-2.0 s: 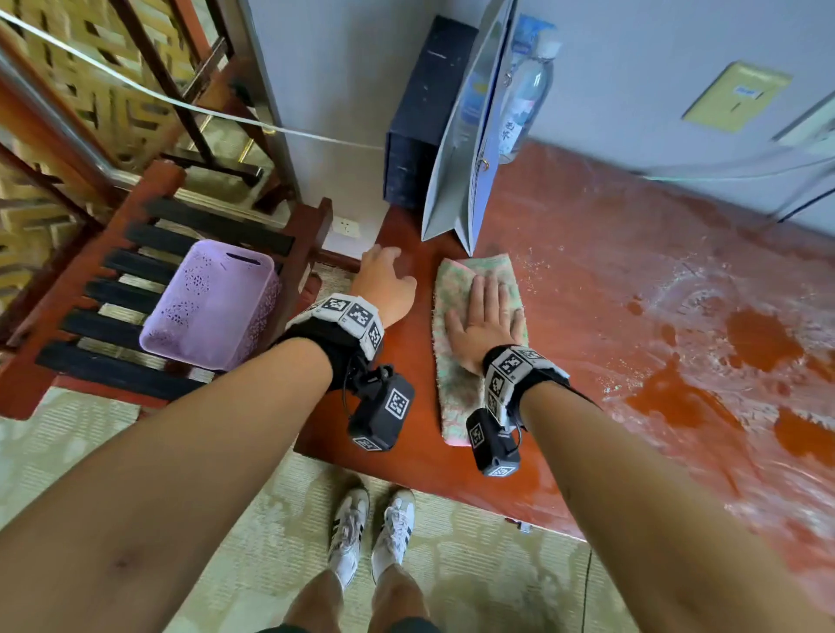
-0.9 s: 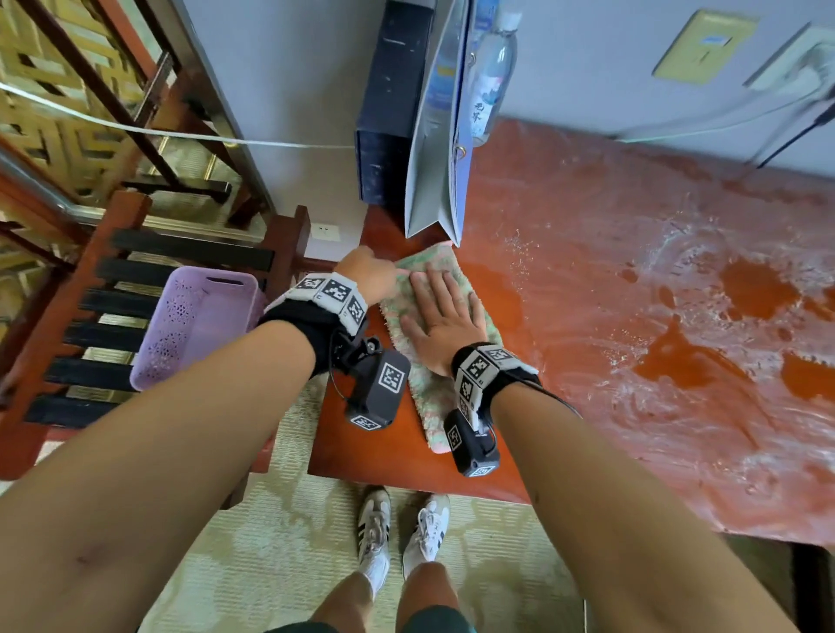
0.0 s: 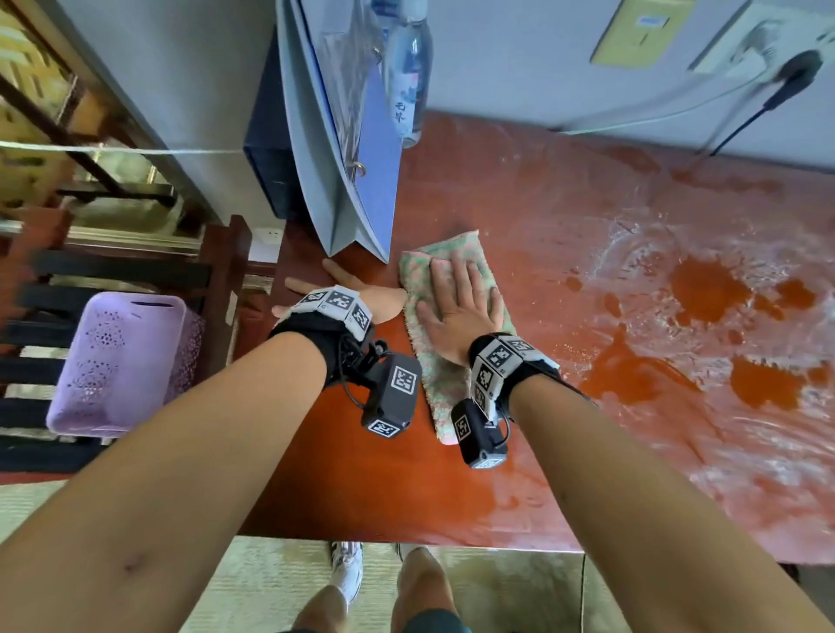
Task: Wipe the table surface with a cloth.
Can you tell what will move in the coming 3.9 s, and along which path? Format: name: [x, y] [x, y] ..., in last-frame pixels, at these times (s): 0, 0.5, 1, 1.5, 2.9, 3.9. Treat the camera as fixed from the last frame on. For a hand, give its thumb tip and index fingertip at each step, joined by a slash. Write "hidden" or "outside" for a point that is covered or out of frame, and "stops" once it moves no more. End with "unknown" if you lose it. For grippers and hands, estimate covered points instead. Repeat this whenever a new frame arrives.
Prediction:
green and pink patterned cloth: [454, 329] [449, 246] [448, 230] [445, 238] [515, 272] [461, 168]
left hand: [412, 290]/[372, 303] [393, 264]/[320, 266] [402, 265]/[321, 259] [405, 260]/[323, 264] [455, 246]/[438, 219] [470, 228]/[433, 195]
right hand: [419, 303]/[432, 261] [414, 224]/[428, 190] [411, 211]/[420, 177] [406, 219]/[413, 186] [481, 245]/[488, 210] [432, 144]/[432, 117]

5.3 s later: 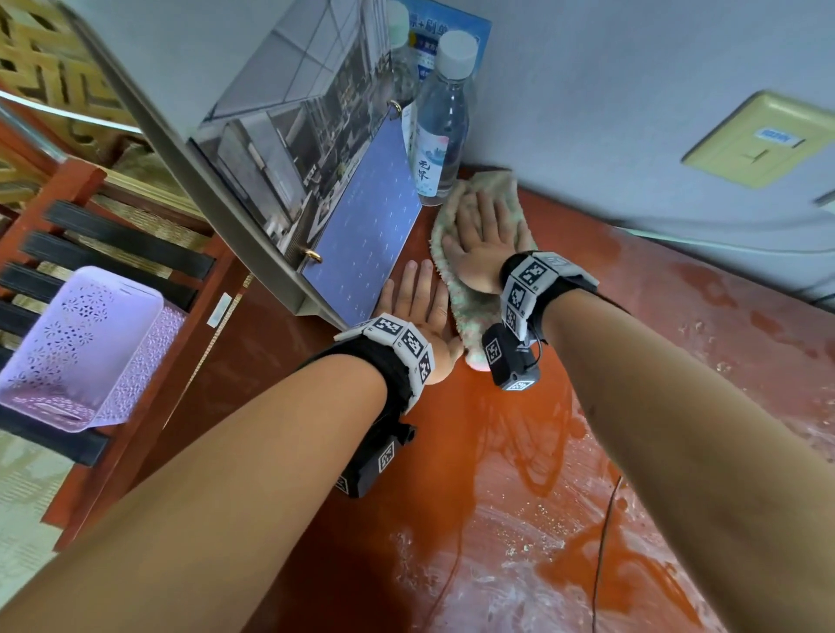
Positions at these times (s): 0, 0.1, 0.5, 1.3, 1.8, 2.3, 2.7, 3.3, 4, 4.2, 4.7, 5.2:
green and pink patterned cloth: [485, 261] [480, 274] [469, 279] [577, 280] [627, 310] [625, 299] [662, 309] [654, 349] [599, 409] [619, 420] [560, 451] [537, 472]
left hand: [470, 330]/[439, 274] [460, 330]/[436, 274] [455, 329]/[434, 282] [528, 328]/[508, 247] [533, 319]/[507, 248] [531, 314]/[505, 250] [531, 317]/[507, 247] [527, 309]/[507, 250] [501, 334]/[493, 273] [492, 346]/[485, 283] [453, 360]/[449, 302] [443, 384]/[440, 320]
right hand: [447, 236]/[462, 201] [445, 252]/[452, 215] [431, 259]/[423, 226] [545, 247]/[562, 214] [597, 272]/[627, 248] [596, 262]/[617, 232] [644, 266]/[667, 249] [621, 308]/[645, 275] [567, 363]/[596, 327] [592, 371]/[627, 344] [519, 409]/[543, 364] [503, 418]/[544, 382]

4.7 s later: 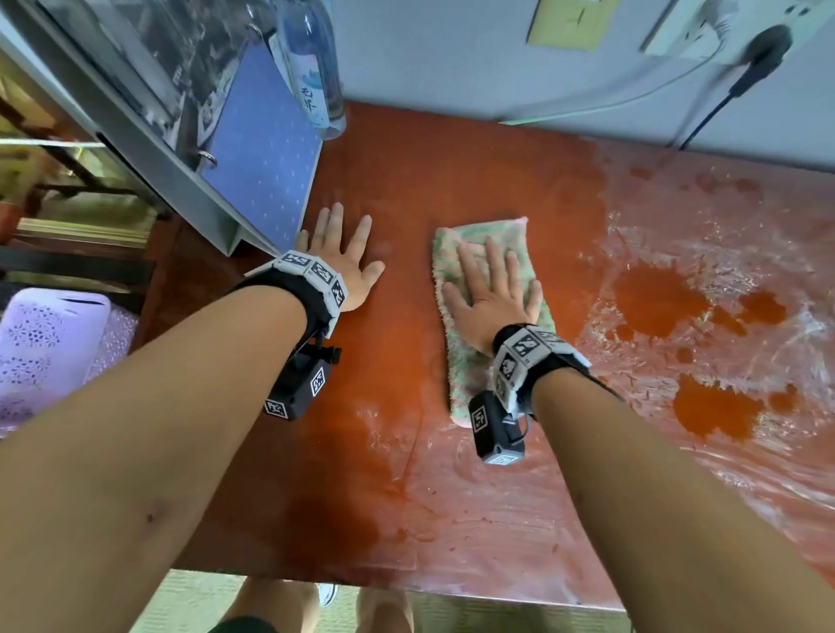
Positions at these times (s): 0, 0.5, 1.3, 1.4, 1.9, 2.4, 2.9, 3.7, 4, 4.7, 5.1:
green and pink patterned cloth: [491, 313] [475, 335] [378, 417] [361, 427] [367, 452] [378, 469] [332, 517] [504, 535] [565, 539] [563, 474] [512, 426]
left hand: [379, 261]/[364, 214] [374, 281]/[360, 231] [308, 339]/[327, 297] [309, 344]/[326, 298] [302, 352]/[331, 309] [297, 399]/[316, 342] [249, 449]/[266, 388] [423, 500]/[429, 430] [429, 448]/[434, 382] [472, 443]/[442, 362] [479, 443]/[446, 353]
right hand: [446, 285]/[459, 246] [434, 296]/[463, 260] [331, 373]/[362, 328] [303, 394]/[329, 344] [314, 417]/[346, 367] [334, 423]/[371, 376] [258, 518]/[279, 456] [461, 510]/[491, 462] [532, 501]/[569, 467] [526, 435]/[549, 389] [463, 393]/[480, 343]

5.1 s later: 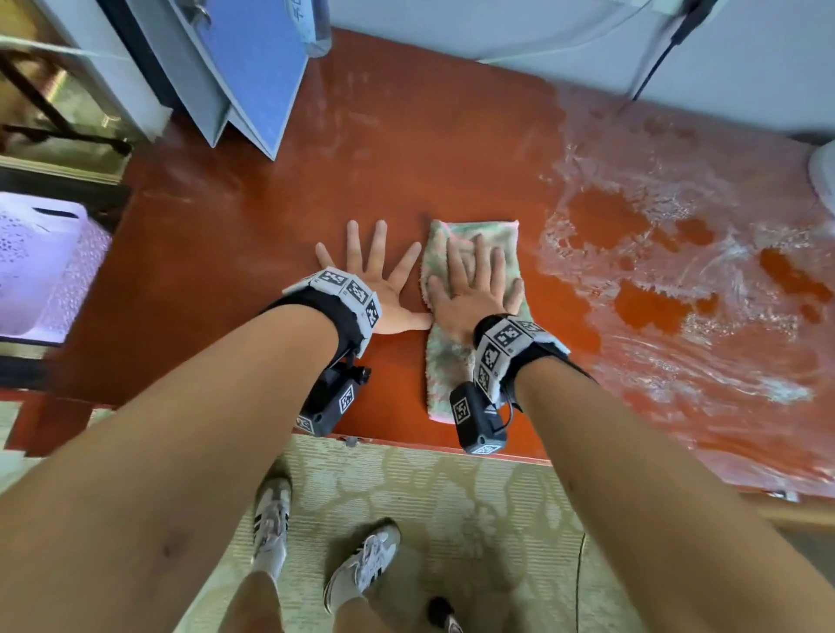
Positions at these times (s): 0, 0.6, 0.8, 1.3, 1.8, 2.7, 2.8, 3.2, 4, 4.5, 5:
green and pink patterned cloth: [472, 313] [537, 328] [545, 314] [558, 234] [550, 148] [563, 142] [557, 133] [638, 153] [654, 151] [583, 172] [638, 225]
left hand: [442, 319]/[415, 246] [466, 311]/[445, 216] [505, 292]/[485, 212] [527, 206]/[506, 140] [522, 129]/[503, 83] [523, 129]/[503, 85] [523, 129]/[503, 84] [586, 126]/[567, 79] [588, 148]/[567, 105] [552, 156]/[533, 116] [540, 186]/[515, 147]
right hand: [430, 279]/[447, 240] [505, 286]/[530, 253] [506, 278]/[524, 242] [527, 197]/[545, 172] [522, 116]/[535, 91] [535, 112]/[546, 87] [530, 101]/[537, 76] [619, 126]/[632, 108] [630, 127]/[646, 109] [552, 152]/[563, 126] [612, 207]/[630, 184]

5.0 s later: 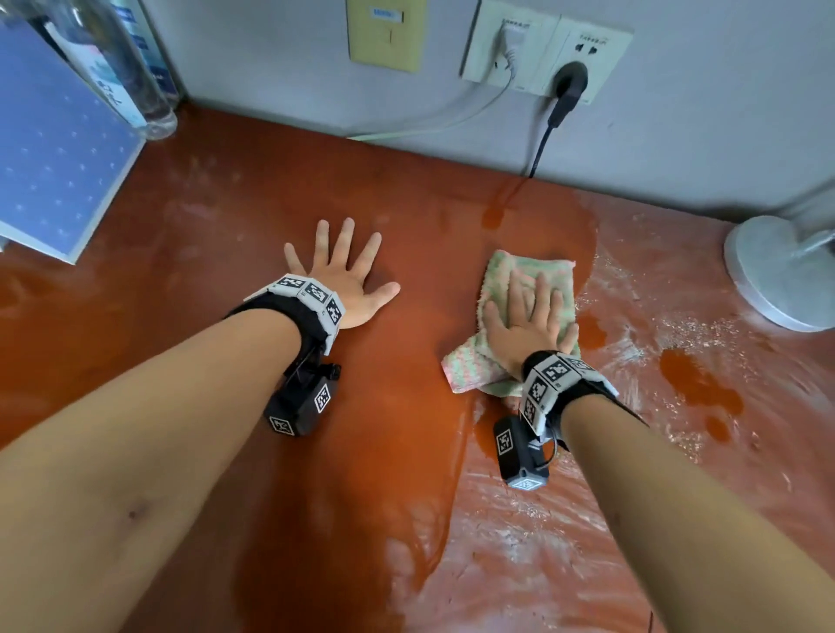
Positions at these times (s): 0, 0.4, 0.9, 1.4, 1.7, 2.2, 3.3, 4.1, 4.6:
green and pink patterned cloth: [519, 324] [429, 358] [427, 390] [477, 436] [454, 466] [414, 501] [387, 586] [617, 612] [638, 603]
left hand: [398, 285]/[378, 237] [363, 404]/[368, 294] [336, 446]/[365, 314] [349, 491]/[365, 343] [349, 496]/[364, 356] [351, 490]/[356, 371] [333, 507]/[340, 425] [502, 559]/[498, 465] [504, 559]/[512, 454]
right hand: [487, 305]/[513, 275] [392, 344]/[410, 301] [380, 368]/[407, 323] [435, 406]/[477, 372] [408, 442]/[437, 394] [368, 483]/[393, 427] [321, 576]/[358, 506] [595, 575]/[632, 543] [610, 555]/[645, 519]

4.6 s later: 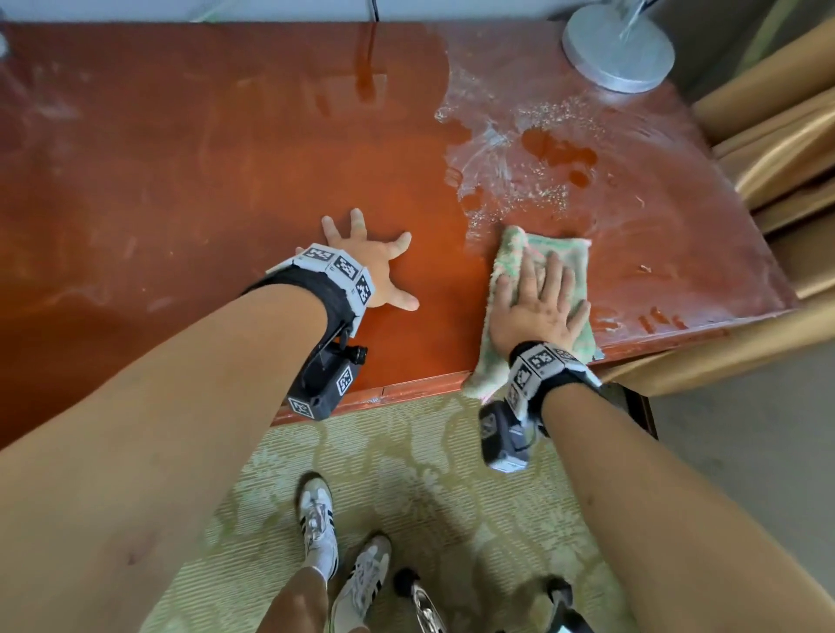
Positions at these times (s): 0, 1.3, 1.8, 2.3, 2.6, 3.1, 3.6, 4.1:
green and pink patterned cloth: [538, 311] [512, 210] [485, 175] [475, 144] [472, 110] [447, 118] [448, 121] [456, 115]
left hand: [419, 304]/[408, 232] [415, 220]/[416, 135] [424, 187]/[411, 106] [432, 144]/[412, 73] [432, 125]/[410, 59] [407, 118]/[380, 30] [377, 123]/[374, 60] [345, 97]/[375, 66]
right hand: [505, 279]/[529, 251] [483, 173]/[511, 155] [455, 137]/[483, 119] [434, 123]/[441, 93] [436, 90]/[436, 64] [398, 116]/[388, 88] [409, 115]/[401, 83] [438, 109]/[401, 63]

